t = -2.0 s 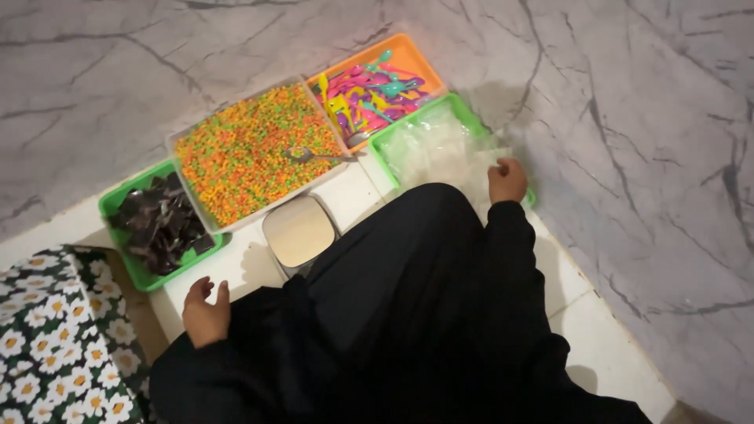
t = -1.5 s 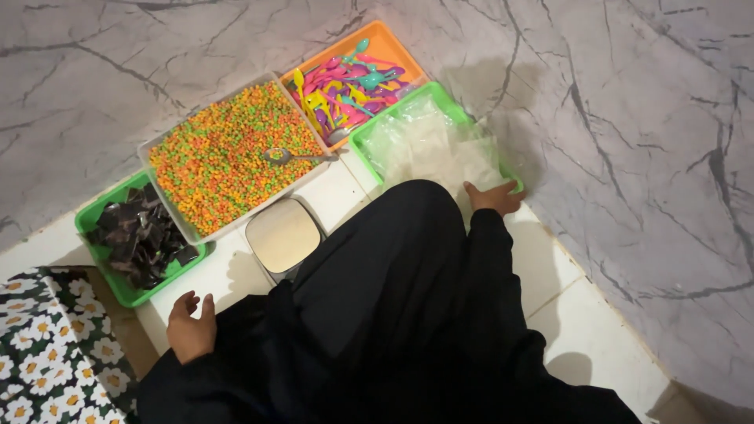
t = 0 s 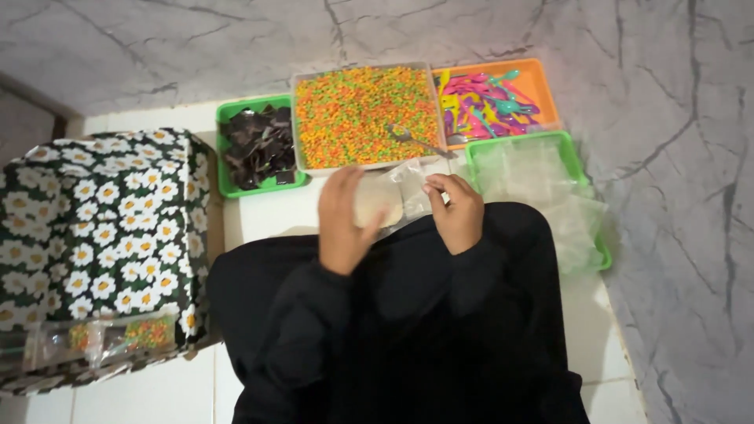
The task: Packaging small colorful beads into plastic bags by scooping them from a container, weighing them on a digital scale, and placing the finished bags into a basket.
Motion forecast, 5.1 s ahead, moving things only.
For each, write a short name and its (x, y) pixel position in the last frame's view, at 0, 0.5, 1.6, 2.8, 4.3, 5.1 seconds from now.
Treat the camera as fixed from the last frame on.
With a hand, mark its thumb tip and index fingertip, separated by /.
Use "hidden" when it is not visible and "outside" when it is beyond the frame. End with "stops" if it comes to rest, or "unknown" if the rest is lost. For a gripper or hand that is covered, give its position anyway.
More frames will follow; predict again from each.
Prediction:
clear plastic zip bag: (404, 192) (391, 202) (377, 191) (317, 169) (346, 188) (316, 186)
small pink plastic spoon: hidden hidden hidden hidden (343, 200) (320, 190)
left hand: (387, 209)/(364, 171) (409, 233)/(378, 168) (390, 211)/(361, 168) (339, 183)/(301, 147) (360, 211)/(331, 168) (338, 192)/(303, 164)
right hand: (426, 187)/(426, 179) (404, 200)/(405, 193) (398, 194)/(397, 188) (442, 149)/(460, 147) (346, 189)/(348, 185) (458, 153)/(472, 155)

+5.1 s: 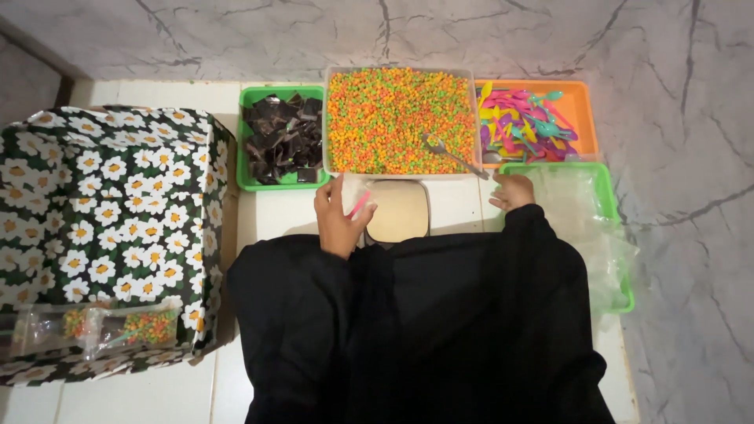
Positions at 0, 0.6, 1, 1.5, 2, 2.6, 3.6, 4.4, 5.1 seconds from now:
clear plastic zip bag: (355, 200) (346, 190) (354, 189) (379, 160) (415, 137) (418, 131) (382, 148) (414, 132) (392, 142)
small pink plastic spoon: (358, 205) (341, 185) (346, 188) (368, 164) hidden hidden hidden hidden (383, 139)
metal spoon: (450, 154) (447, 152) (458, 138) (458, 127) (466, 116) (459, 104) (457, 133) (448, 116) (460, 155)
left hand: (377, 209)/(343, 175) (366, 190)/(332, 164) (367, 193)/(346, 166) (394, 174)/(368, 140) (425, 152)/(410, 120) (423, 147)/(406, 113) (396, 161)/(386, 128) (421, 149)/(409, 110) (402, 158)/(385, 121)
right hand: (493, 174)/(505, 177) (479, 173)/(482, 173) (478, 141)/(476, 140) (495, 141)/(493, 138) (517, 119)/(509, 121) (494, 114)/(487, 111) (496, 148)/(491, 146) (474, 123)/(468, 119) (481, 165)/(482, 161)

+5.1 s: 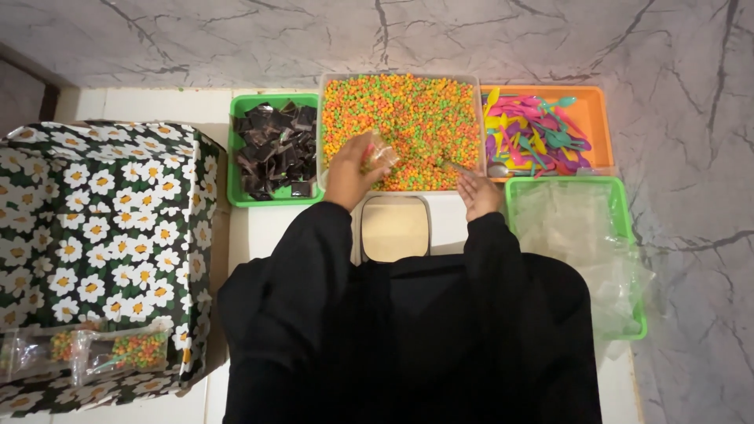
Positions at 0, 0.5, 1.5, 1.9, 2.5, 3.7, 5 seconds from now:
clear plastic zip bag: (378, 157) (402, 156) (397, 136) (395, 147) (411, 151) (396, 176) (400, 209)
small pink plastic spoon: (369, 153) hidden hidden (388, 149) hidden (389, 181) (400, 211)
metal spoon: (454, 166) (453, 141) (474, 131) (450, 166) (447, 146) (443, 162) (443, 162)
left hand: (390, 173)/(371, 134) (409, 172)/(398, 136) (401, 142)/(390, 121) (411, 162)/(387, 123) (422, 166)/(405, 128) (407, 157)/(372, 124) (355, 278)/(350, 277)
right hand: (478, 175)/(478, 170) (499, 155)/(497, 152) (512, 140)/(503, 138) (477, 176)/(479, 170) (497, 152)/(489, 147) (409, 202)/(410, 189) (431, 207)/(433, 202)

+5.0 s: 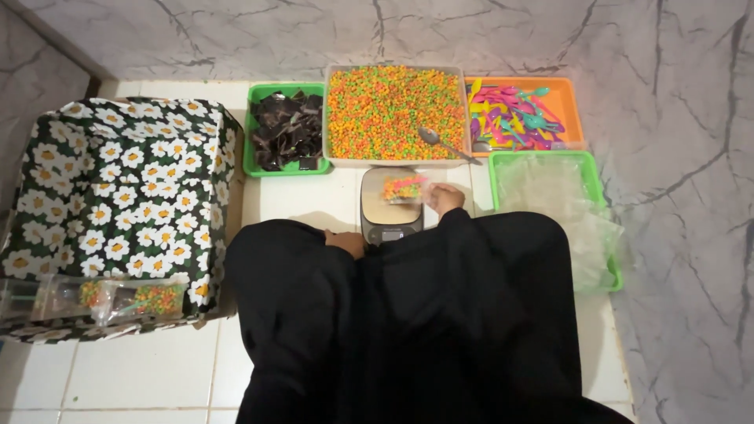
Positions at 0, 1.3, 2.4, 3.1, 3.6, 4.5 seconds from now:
clear plastic zip bag: (404, 188) (392, 185) (392, 184) (310, 158) (268, 160) (296, 150)
small pink plastic spoon: (404, 184) (395, 179) (394, 180) (326, 171) (260, 162) (286, 150)
left hand: (362, 248)/(358, 248) (375, 239)/(363, 237) (307, 184)/(298, 181) (327, 193)/(289, 142) (288, 174)/(247, 155) (322, 160)/(284, 135)
right hand: (433, 187)/(435, 183) (404, 242)/(419, 240) (416, 195)/(423, 192) (330, 167)/(328, 163) (322, 161)/(325, 153) (341, 136)/(343, 124)

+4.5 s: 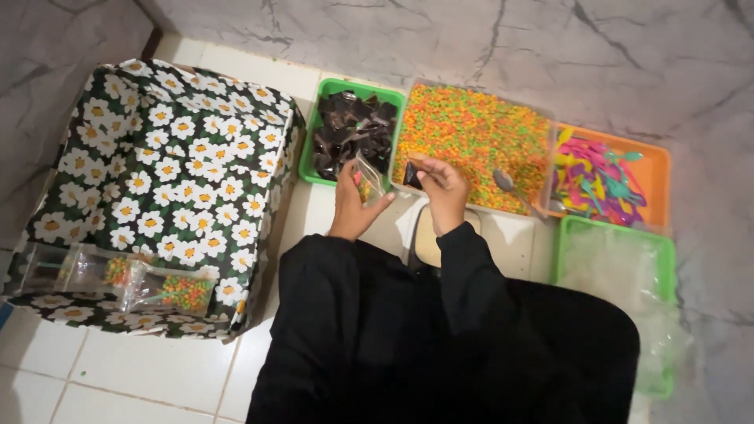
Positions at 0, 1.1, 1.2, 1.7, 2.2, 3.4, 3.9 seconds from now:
clear plastic zip bag: (369, 181) (470, 258) (478, 270) (483, 354) (499, 342) (458, 293) (343, 240)
small pink plastic spoon: (358, 179) (464, 267) (475, 279) (489, 355) (501, 352) (457, 300) (332, 248)
small dark brown sachet: (412, 175) (461, 278) (473, 291) (507, 352) (515, 347) (471, 293) (337, 237)
left hand: (395, 198)/(357, 159) (484, 297)/(457, 245) (500, 317)/(472, 256) (505, 325)/(501, 298) (503, 331)/(498, 315) (460, 279)/(457, 273) (313, 234)/(308, 233)
right hand: (419, 174)/(426, 161) (468, 280)/(475, 266) (483, 283)/(483, 275) (525, 346)/(511, 335) (523, 336)/(571, 304) (496, 286)/(522, 244) (475, 249)/(480, 238)

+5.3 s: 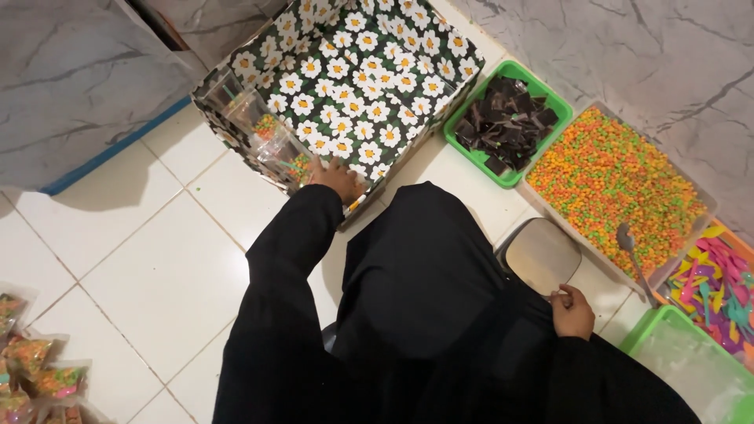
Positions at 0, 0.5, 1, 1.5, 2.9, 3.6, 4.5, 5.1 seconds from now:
clear plastic zip bag: hidden hidden hidden hidden (735, 373) (614, 295) (622, 337) (634, 318)
left hand: (359, 188)/(351, 176) (348, 173)/(342, 150) (545, 239)/(554, 212) (504, 239)/(502, 222) (584, 291)/(589, 268) (591, 302)/(588, 297) (637, 373)/(663, 346) (604, 342)/(657, 301)
right hand: (553, 293)/(560, 287) (553, 291)/(560, 285) (626, 316)/(642, 308) outside outside (602, 304)/(625, 297) (624, 338)/(633, 316) (614, 326)/(625, 325)

